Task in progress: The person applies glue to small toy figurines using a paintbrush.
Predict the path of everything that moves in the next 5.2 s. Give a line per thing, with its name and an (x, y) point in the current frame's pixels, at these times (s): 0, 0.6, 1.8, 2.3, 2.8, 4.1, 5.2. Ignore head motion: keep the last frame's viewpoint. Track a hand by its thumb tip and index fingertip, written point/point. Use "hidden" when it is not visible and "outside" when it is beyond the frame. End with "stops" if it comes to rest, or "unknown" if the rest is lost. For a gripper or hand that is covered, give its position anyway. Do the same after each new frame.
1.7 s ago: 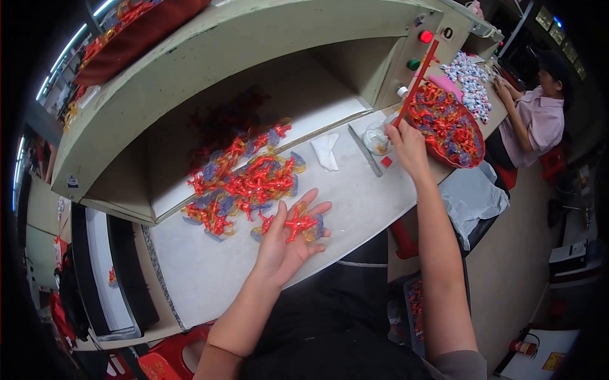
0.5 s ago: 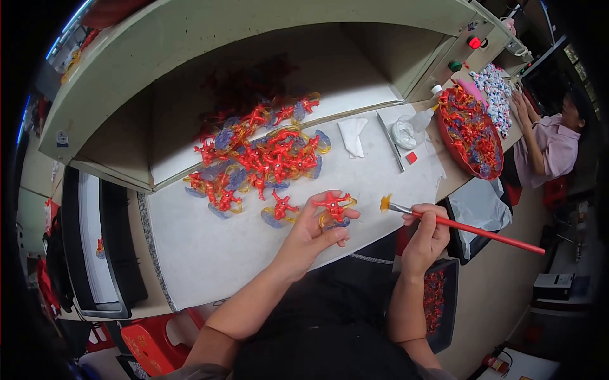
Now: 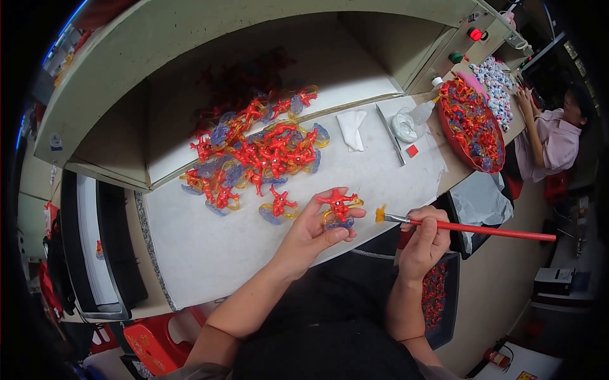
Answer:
red-handled paintbrush: (457, 227) (459, 236) (449, 250) (446, 238) (433, 247) (441, 260) (455, 256)
red toy figurine with blue base: (340, 208) (338, 209) (352, 211) stops
left hand: (347, 229)/(345, 191) (350, 231)/(343, 191) (356, 238)/(343, 187) stops
right hand: (428, 216)/(416, 216) (423, 222)/(413, 218) (418, 234)/(396, 230) (397, 221)/(385, 225) (396, 219)/(394, 214) (390, 240)/(387, 235) (390, 232)/(386, 236)

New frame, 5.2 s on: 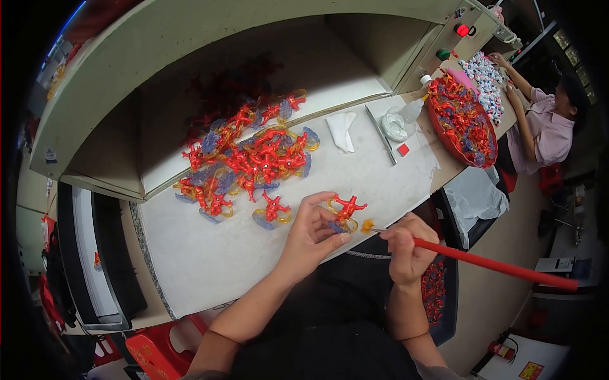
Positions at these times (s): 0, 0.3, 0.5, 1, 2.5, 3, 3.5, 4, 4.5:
red-handled paintbrush: (451, 253) (451, 251) (461, 241) (439, 258) (441, 221) (455, 238) (422, 257) (442, 258) (442, 246)
red toy figurine with blue base: (344, 214) (344, 213) (345, 213) (343, 212) (344, 224) (332, 222) (333, 227) (331, 224) (330, 223)
left hand: (351, 238)/(334, 195) (350, 238)/(334, 194) (348, 237)/(334, 194) (348, 235)/(331, 195) (354, 246)/(349, 199) (351, 249)/(342, 195) (347, 248)/(350, 202) (330, 222)/(348, 199) (321, 212)/(341, 205)
right hand: (384, 232)/(381, 237) (399, 227)/(384, 233) (416, 224)/(396, 230) (374, 233)/(368, 239) (388, 214)/(374, 229) (419, 219)/(398, 229) (362, 234)/(357, 242) (387, 233)/(373, 244) (386, 230)/(374, 237)

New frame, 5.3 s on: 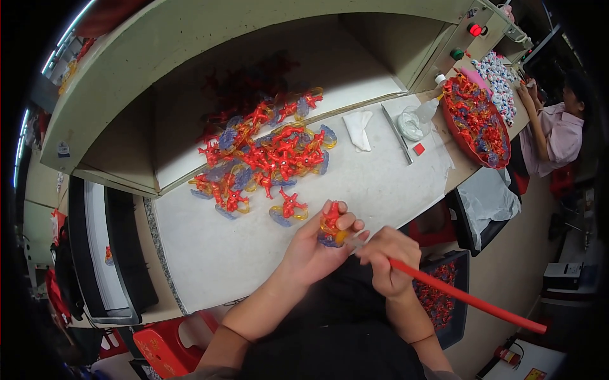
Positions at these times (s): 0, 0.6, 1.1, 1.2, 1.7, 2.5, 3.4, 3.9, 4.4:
red-handled paintbrush: (422, 276) (444, 251) (417, 242) (410, 242) (413, 241) (471, 264) (412, 244) (411, 241) (416, 242)
red toy figurine with blue base: (330, 225) (334, 226) (355, 215) (360, 220) (374, 224) (359, 213) (366, 223) (366, 220) (315, 255)
left hand: (325, 203)/(340, 211) (327, 202)/(344, 206) (363, 238)/(353, 191) (365, 244)/(358, 198) (372, 249)/(353, 193) (361, 239)/(342, 189) (365, 248)/(354, 198) (368, 235)/(363, 217) (329, 259)/(328, 245)
right hand: (369, 241)/(367, 242) (388, 234)/(379, 243) (396, 222)/(399, 206) (382, 225)/(393, 204) (388, 217)/(395, 201) (411, 239)/(406, 243) (383, 220)/(389, 203) (381, 220)/(390, 206) (396, 223)/(393, 212)

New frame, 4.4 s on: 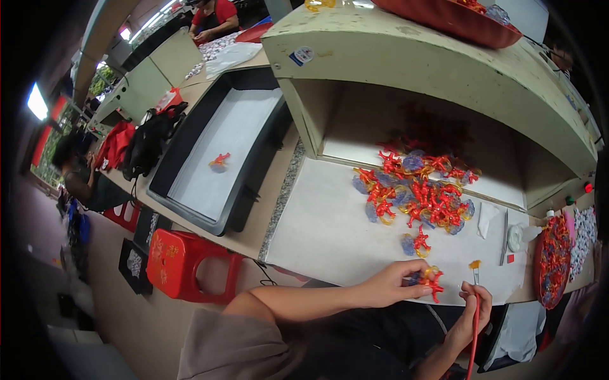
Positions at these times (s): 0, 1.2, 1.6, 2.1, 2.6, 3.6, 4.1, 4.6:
red-handled paintbrush: (476, 318) (488, 332) (478, 301) (513, 330) (505, 328) (499, 325) (488, 330) (564, 279)
red toy figurine with blue base: (427, 281) (270, 106) stops
red toy figurine with blue base: (416, 243) (420, 244) (458, 279) (451, 275) (447, 275) (449, 275) (446, 271) (444, 264)
left hand: (426, 292)/(430, 282) (416, 259)/(422, 233) (449, 269)/(460, 272) (445, 296)/(458, 261) (444, 294)/(455, 260) (445, 294)/(454, 261) (445, 294)/(452, 261) (443, 284)/(449, 252)
right hand: (473, 296)/(476, 288) (488, 313)/(490, 301) (463, 285)/(472, 272) (497, 311)/(497, 299) (486, 302)/(478, 298) (489, 296)/(481, 293) (467, 297)/(466, 297) (549, 260)/(541, 261)

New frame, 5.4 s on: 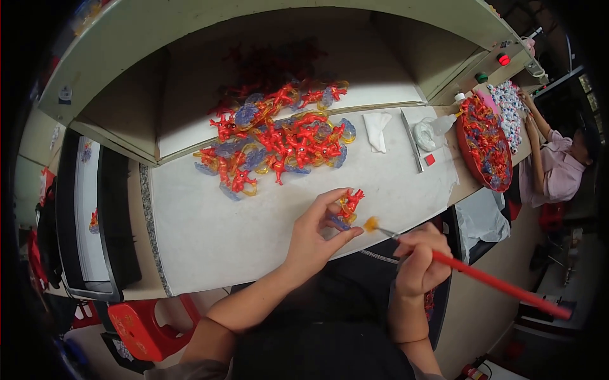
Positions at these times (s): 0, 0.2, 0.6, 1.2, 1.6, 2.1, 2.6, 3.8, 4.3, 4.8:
red-handled paintbrush: (453, 263) (441, 271) (453, 252) (443, 230) (452, 238) (397, 222) (394, 218) (447, 251) (425, 267) (415, 275)
left hand: (357, 230)/(343, 188) (353, 228)/(349, 191) (351, 226)/(348, 191) (347, 225)/(354, 186) (345, 219)/(349, 184) (322, 205)/(364, 209) (334, 205)/(356, 199) (335, 211)/(349, 202) (346, 219)/(354, 200) (345, 220)/(350, 197)
right hand: (394, 226)/(389, 226) (389, 238)/(387, 239) (387, 228)/(387, 230) (412, 219)/(393, 219) (420, 223)/(408, 219) (361, 217)/(370, 187) (367, 198)/(367, 179) (404, 228)/(395, 236) (381, 238)/(380, 241) (389, 246)/(384, 250)

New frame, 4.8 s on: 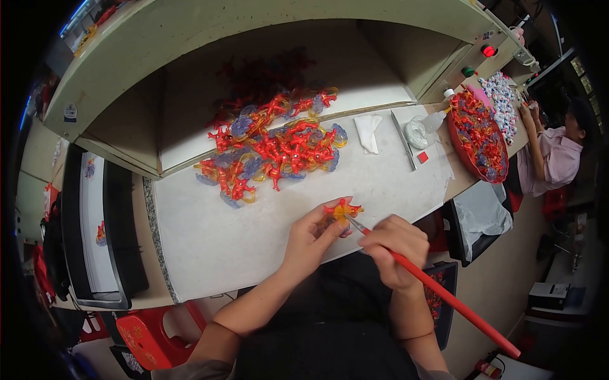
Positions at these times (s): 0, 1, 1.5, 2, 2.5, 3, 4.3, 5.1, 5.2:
red-handled paintbrush: (411, 269) (414, 276) (417, 264) (420, 251) (384, 230) (399, 216) (452, 249) (394, 238) (388, 239)
red toy figurine with blue base: (343, 215) (331, 211) (317, 217) (332, 214) (335, 225) (352, 209) (348, 209) (346, 214) (344, 217)
left hand: (343, 221)/(347, 200) (316, 196)/(335, 202) (319, 202)/(328, 213) (331, 206)/(337, 212) (338, 213)/(348, 220) (338, 211)/(358, 206) (343, 226)/(358, 211) (345, 235)/(342, 202) (341, 234)/(340, 203)
right hand: (384, 242)/(380, 247) (367, 244)/(368, 247) (377, 245)/(368, 248) (376, 235)/(368, 243) (359, 214)/(356, 199) (364, 199)/(368, 186) (423, 227)/(402, 234) (366, 220)/(373, 194) (354, 223)/(364, 193)

